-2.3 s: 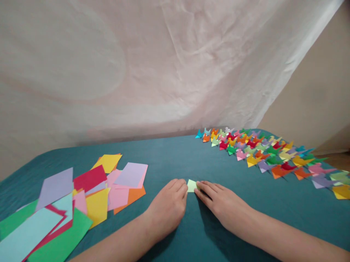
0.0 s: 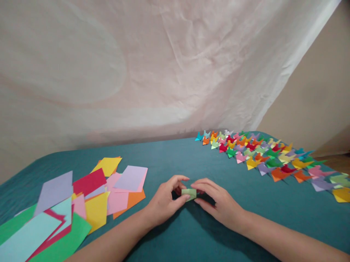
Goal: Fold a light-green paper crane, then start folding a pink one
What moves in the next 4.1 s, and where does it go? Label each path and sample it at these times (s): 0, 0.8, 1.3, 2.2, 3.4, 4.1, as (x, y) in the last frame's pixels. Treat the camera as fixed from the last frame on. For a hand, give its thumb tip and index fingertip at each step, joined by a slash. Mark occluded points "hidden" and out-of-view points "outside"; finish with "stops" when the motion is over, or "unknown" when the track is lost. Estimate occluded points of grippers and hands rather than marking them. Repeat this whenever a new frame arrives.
left hand: (188, 196)/(190, 181) (187, 201)/(192, 177) (187, 199)/(193, 200) (190, 197)/(193, 200) (189, 194)/(189, 199) (188, 194)/(188, 197)
right hand: (199, 200)/(191, 190) (193, 183)/(193, 184) (192, 192)/(189, 191) (198, 198)/(196, 198) (200, 198)/(196, 200) (200, 198)/(190, 190)

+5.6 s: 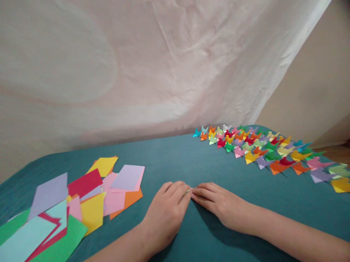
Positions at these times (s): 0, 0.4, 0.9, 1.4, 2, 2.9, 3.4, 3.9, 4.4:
left hand: (188, 201)/(194, 194) (197, 217)/(192, 196) (197, 220)/(192, 195) (197, 219)/(192, 195) (197, 219)/(193, 196) (197, 219)/(194, 198) (197, 219)/(192, 196) (192, 215)/(189, 195) (190, 214)/(189, 196)

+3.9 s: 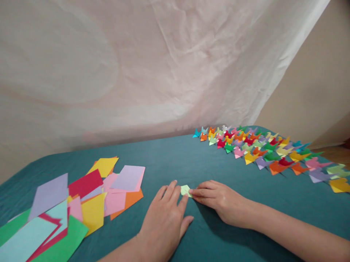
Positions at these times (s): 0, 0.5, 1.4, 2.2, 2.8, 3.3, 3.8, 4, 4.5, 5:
light-green folded paper: (185, 191) (185, 190) (185, 190) (186, 191) (189, 192) (191, 190) (192, 194) stops
left hand: (193, 215)/(189, 196) (191, 213)/(189, 196) (184, 205)/(186, 196) (183, 206)/(185, 194) (185, 205)/(187, 195) (187, 204)/(190, 190) (190, 203)/(193, 190) (190, 204)/(195, 189) (189, 207)/(194, 198) (186, 209)/(194, 203)
right hand: (204, 204)/(190, 200) (203, 204)/(189, 200) (197, 206)/(186, 200) (201, 205)/(194, 204) (207, 192)/(193, 194) (197, 187)/(188, 190) (198, 191)/(197, 194) stops

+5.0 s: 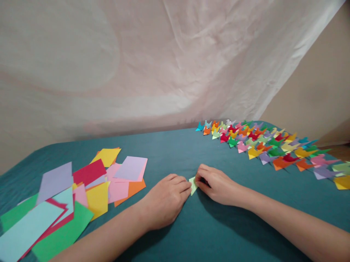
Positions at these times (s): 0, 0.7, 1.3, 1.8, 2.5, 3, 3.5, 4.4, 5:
left hand: (188, 199)/(195, 194) (192, 193)/(194, 187) (191, 197)/(196, 200) (191, 201)/(194, 201) (191, 203)/(197, 202) (190, 205)/(196, 204) (189, 205)/(198, 203) (191, 206)/(199, 202) (191, 208)/(201, 204)
right hand: (199, 181)/(198, 185) (200, 187)/(198, 189) (205, 195)/(198, 194) (200, 191)/(199, 191) (198, 188)/(198, 190) (198, 188)/(198, 190) (198, 188)/(198, 190) (199, 188)/(196, 183) (198, 184)/(197, 180)

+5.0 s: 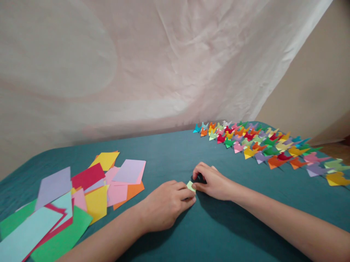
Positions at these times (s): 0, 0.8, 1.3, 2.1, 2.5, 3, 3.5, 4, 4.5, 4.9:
left hand: (188, 208)/(198, 204) (185, 209)/(199, 202) (181, 196)/(194, 193) (185, 194)/(186, 194) (186, 193)/(187, 194) (185, 187)/(185, 189) (185, 189)/(188, 188) (183, 194)/(190, 192) stops
right hand: (196, 185)/(195, 181) (194, 182)/(196, 183) (196, 186)/(194, 189) (194, 201)/(190, 197) (194, 199)/(191, 196) (194, 194)/(191, 192) (192, 194)/(188, 194) (198, 203)/(188, 197) (202, 201)/(190, 199) (207, 205)/(191, 203)

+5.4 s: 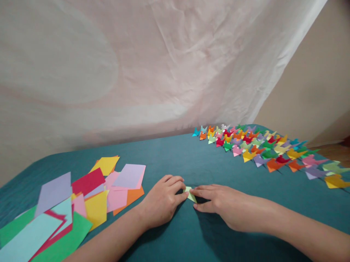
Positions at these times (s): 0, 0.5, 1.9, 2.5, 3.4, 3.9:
light-green folded paper: (190, 194) (189, 194) (189, 172) (186, 174) (186, 179) (188, 170)
left hand: (184, 198)/(193, 196) (180, 197)/(191, 194) (189, 169)/(189, 170) (188, 171)/(187, 173) (189, 170)/(186, 173) (187, 170)/(187, 163)
right hand: (216, 212)/(194, 212) (210, 207)/(196, 214) (190, 168)/(191, 170) (189, 174)/(187, 177) (190, 173)/(192, 178) (193, 167)/(194, 171)

